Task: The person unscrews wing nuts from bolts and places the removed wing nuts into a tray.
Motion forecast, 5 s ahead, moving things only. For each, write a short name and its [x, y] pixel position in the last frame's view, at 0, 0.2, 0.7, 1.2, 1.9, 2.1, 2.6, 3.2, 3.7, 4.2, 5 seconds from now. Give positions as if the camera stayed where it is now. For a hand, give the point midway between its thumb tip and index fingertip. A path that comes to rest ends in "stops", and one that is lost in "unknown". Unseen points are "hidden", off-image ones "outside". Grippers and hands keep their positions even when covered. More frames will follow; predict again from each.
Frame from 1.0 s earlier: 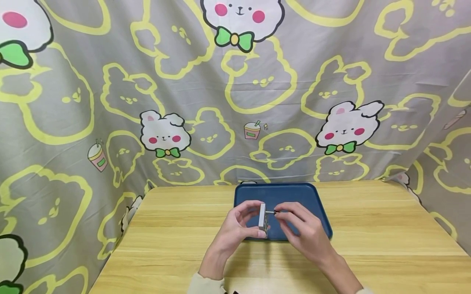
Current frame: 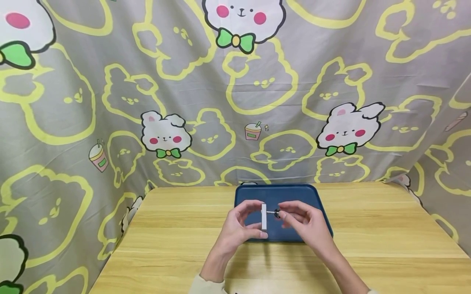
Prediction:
right hand: [281, 211] [281, 212] [280, 215] [278, 218] [277, 221] [277, 221] [277, 217] [280, 214] [281, 216] [278, 221] [279, 225]

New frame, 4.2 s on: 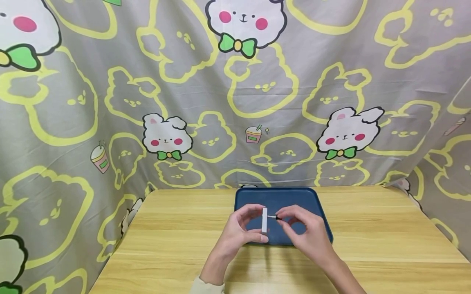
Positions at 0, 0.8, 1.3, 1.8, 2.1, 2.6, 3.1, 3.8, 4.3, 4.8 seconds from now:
right hand: [279, 223] [279, 227] [279, 220] [283, 213] [280, 216] [280, 218] [278, 220] [276, 223] [281, 216] [285, 213]

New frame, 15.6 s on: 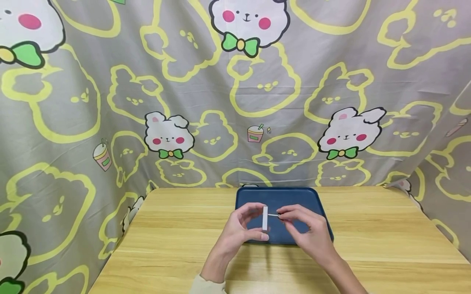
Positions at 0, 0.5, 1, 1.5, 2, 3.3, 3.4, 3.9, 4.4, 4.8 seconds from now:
right hand: [281, 223] [279, 222] [288, 211] [284, 213] [282, 217] [282, 221] [281, 222] [281, 216] stops

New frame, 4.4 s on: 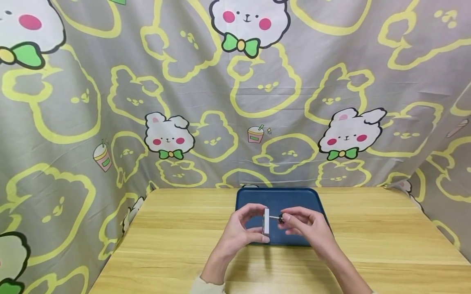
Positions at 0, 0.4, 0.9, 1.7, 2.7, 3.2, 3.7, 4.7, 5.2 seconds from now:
right hand: [284, 214] [283, 218] [283, 219] [280, 223] [287, 217] [283, 215] [282, 218] [280, 221] [281, 222]

